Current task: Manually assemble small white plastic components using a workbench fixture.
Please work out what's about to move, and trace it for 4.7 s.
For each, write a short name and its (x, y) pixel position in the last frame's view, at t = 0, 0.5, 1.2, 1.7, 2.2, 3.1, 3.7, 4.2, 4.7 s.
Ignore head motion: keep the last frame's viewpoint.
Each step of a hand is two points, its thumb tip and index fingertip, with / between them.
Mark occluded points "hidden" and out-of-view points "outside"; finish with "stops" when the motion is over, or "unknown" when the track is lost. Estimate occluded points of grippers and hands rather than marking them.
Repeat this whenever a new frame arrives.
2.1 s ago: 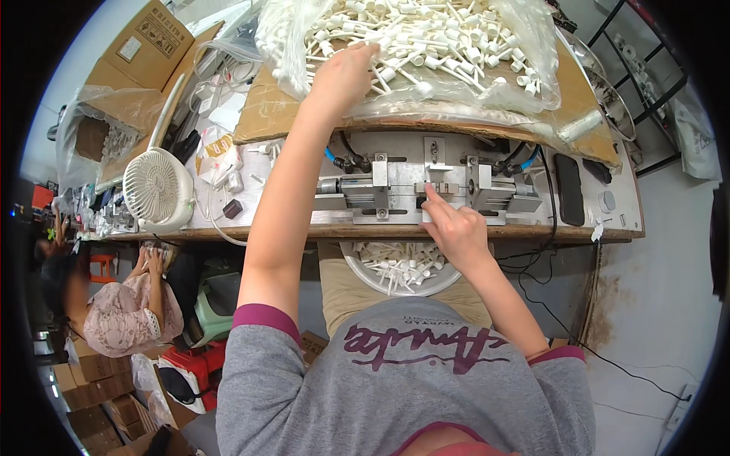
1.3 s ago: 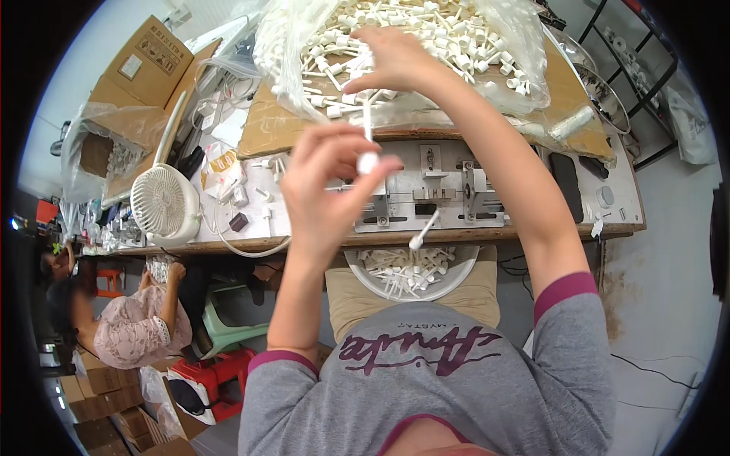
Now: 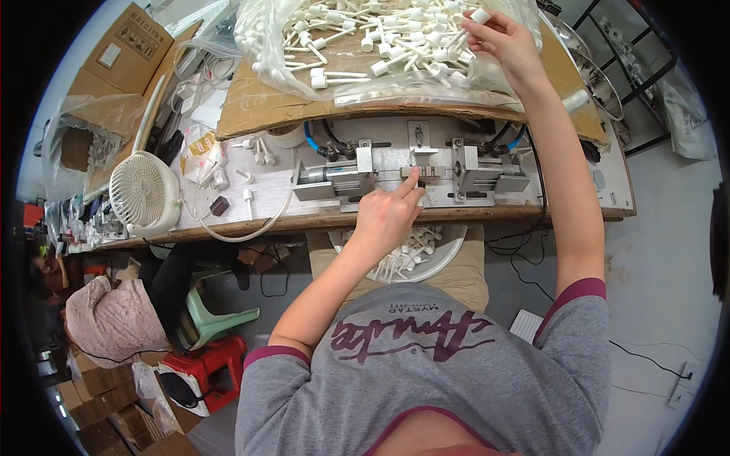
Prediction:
white plastic stem with cap: (413, 166) (417, 218) hidden hidden hidden hidden hidden hidden hidden
white plastic stem with cap: (459, 40) (435, 158) (414, 165) (412, 196) hidden hidden hidden hidden hidden
white plastic stem with cap: (472, 23) (464, 126) (476, 155) (423, 182) (412, 168) hidden hidden hidden hidden
white plastic stem with cap: hidden hidden hidden hidden (383, 67) (423, 173) (424, 174) (413, 173) (412, 166)
left hand: (417, 209)/(417, 194) (423, 188)/(427, 152) (416, 210)/(418, 192) (393, 84)/(386, 69) (389, 72)/(382, 62) (420, 215)/(424, 200) (416, 209)/(421, 195) stops
right hand: (466, 24)/(465, 17) (469, 124)/(452, 115) (479, 170)/(475, 147) (433, 214)/(432, 202) (420, 205)/(419, 193) (402, 68)/(391, 63) (424, 33)/(425, 19) (466, 24)/(470, 28) (487, 89)/(473, 81)

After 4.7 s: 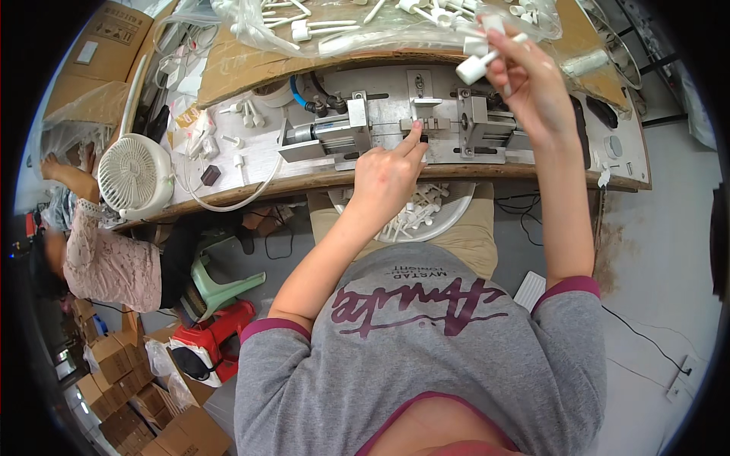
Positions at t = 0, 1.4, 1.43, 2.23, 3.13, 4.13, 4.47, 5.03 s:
white plastic stem with cap: (484, 63) (482, 131) (482, 132) (409, 148) (414, 121) hidden hidden hidden
white plastic stem with cap: (493, 43) (492, 127) (496, 131) (501, 131) (499, 141) (415, 143) (414, 119) (408, 173)
white plastic stem with cap: (494, 31) (498, 117) (498, 118) (519, 123) (511, 134) (480, 151) (487, 152) (436, 142)
left hand: (421, 166)/(420, 149) (419, 167)/(422, 149) (419, 167)/(422, 148) (410, 163)/(410, 136) (420, 167)/(419, 145) (417, 171)/(418, 152) (420, 166)/(420, 149) (346, 46)/(349, 23)
right hand: (498, 35)/(482, 26) (495, 120)/(487, 101) (495, 121)/(487, 102) (506, 117)/(499, 104) (491, 143)/(500, 115) (472, 145)/(471, 122) (474, 161)/(474, 134) (444, 173)/(439, 156)

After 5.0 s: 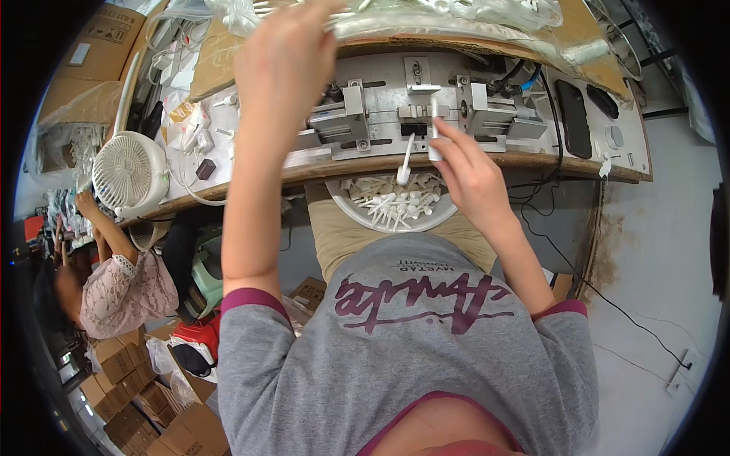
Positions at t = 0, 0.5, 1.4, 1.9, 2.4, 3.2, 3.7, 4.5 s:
white plastic stem with cap: (435, 130) (413, 107) (415, 121) hidden hidden hidden hidden hidden
white plastic stem with cap: hidden (329, 8) (427, 143) (413, 119) (415, 129) (412, 109) (415, 122) hidden
white plastic stem with cap: hidden (327, 1) (383, 135) (377, 154) (400, 138) (388, 145) (398, 134) (413, 108)
left hand: (340, 34)/(342, 10) (317, 12)/(318, 6) (393, 144)/(405, 131) (397, 171)/(395, 140) (399, 161)/(399, 132) (392, 172)/(394, 147) (400, 162)/(402, 141) (413, 153)/(416, 139)
right hand: (442, 161)/(437, 145) (433, 152)/(421, 135) (427, 176)/(428, 155) (421, 159)/(415, 143) (417, 157)/(416, 145) (423, 148)/(422, 141) (423, 147)/(422, 136) (419, 212)/(416, 206)

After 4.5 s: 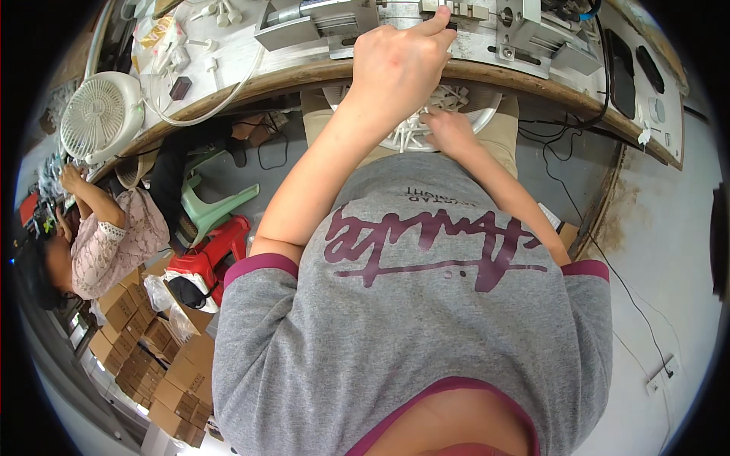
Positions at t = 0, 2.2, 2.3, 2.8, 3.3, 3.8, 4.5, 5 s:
white plastic stem with cap: (443, 7) hidden hidden (205, 43) stops
small white plastic piece: hidden (593, 93) (604, 95) (653, 126) hidden hidden hidden hidden
white plastic stem with cap: hidden hidden hidden hidden hidden hidden (448, 18) (441, 3)
left hand: (438, 58)/(443, 43) (218, 57)/(210, 61) (218, 58)/(210, 62) (210, 47)/(170, 35) unknown
right hand: (433, 130)/(430, 124) (597, 104)/(598, 95) (606, 105)/(608, 96) (649, 125)/(652, 123) unknown

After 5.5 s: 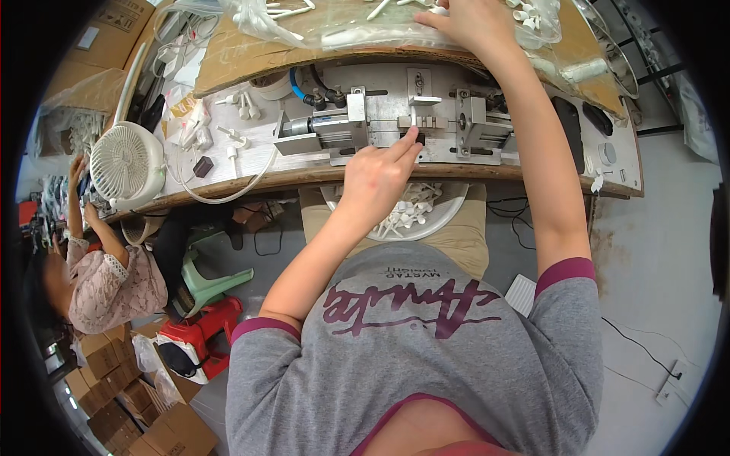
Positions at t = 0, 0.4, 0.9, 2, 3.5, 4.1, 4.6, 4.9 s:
white plastic stem with cap: hidden (452, 39) (413, 124) hidden hidden hidden hidden hidden
white plastic stem with cap: hidden hidden hidden (432, 17) (411, 118) hidden hidden hidden
white plastic stem with cap: hidden hidden hidden hidden hidden (412, 4) (409, 137) (413, 115)
left hand: (411, 166)/(415, 149) (417, 166)/(417, 148) outside (418, 154)/(413, 130) outside (422, 23)/(400, 12) (410, 172)/(412, 154) (409, 162)/(413, 148)
right hand: (431, 20)/(454, 10) (447, 65)/(448, 43) (422, 168)/(420, 154) (442, 24)/(447, 15) (422, 164)/(419, 152) outside (430, 23)/(434, 13) (439, 22)/(432, 3)

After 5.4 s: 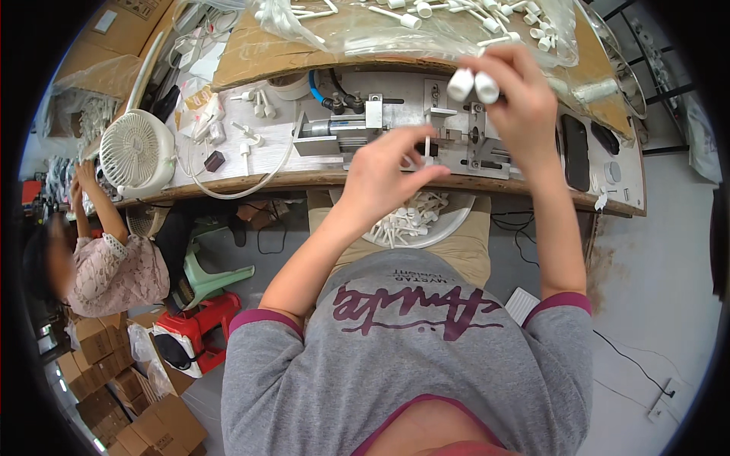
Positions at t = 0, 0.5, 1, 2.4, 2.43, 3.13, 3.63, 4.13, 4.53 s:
white plastic stem with cap: (465, 78) (428, 150) (427, 128) hidden hidden hidden hidden hidden hidden
white plastic stem with cap: (485, 83) (493, 141) (485, 140) (438, 155) (438, 155) hidden hidden hidden hidden
white plastic stem with cap: hidden hidden hidden (398, 104) (403, 113) (429, 128) (430, 127) (404, 125) hidden
white plastic stem with cap: hidden hidden hidden hidden hidden hidden hidden (415, 144) (408, 164)
white plastic stem with cap: hidden hidden hidden hidden hidden hidden outside (427, 146) (449, 149)
left hand: (437, 170)/(433, 135) (427, 185)/(428, 167) (428, 173)/(429, 156) (411, 146)/(412, 118) (415, 154)/(417, 126) (423, 175)/(428, 159) (431, 175)/(432, 155) (413, 132)/(443, 138) (414, 166)/(416, 180)
right hand: (481, 82)/(467, 58) (476, 143)/(476, 116) (464, 159)/(480, 128) (440, 59)/(451, 45) (442, 31)/(456, 16) (429, 9)/outside outside (436, 184)/(429, 147) (439, 183)/(447, 161)

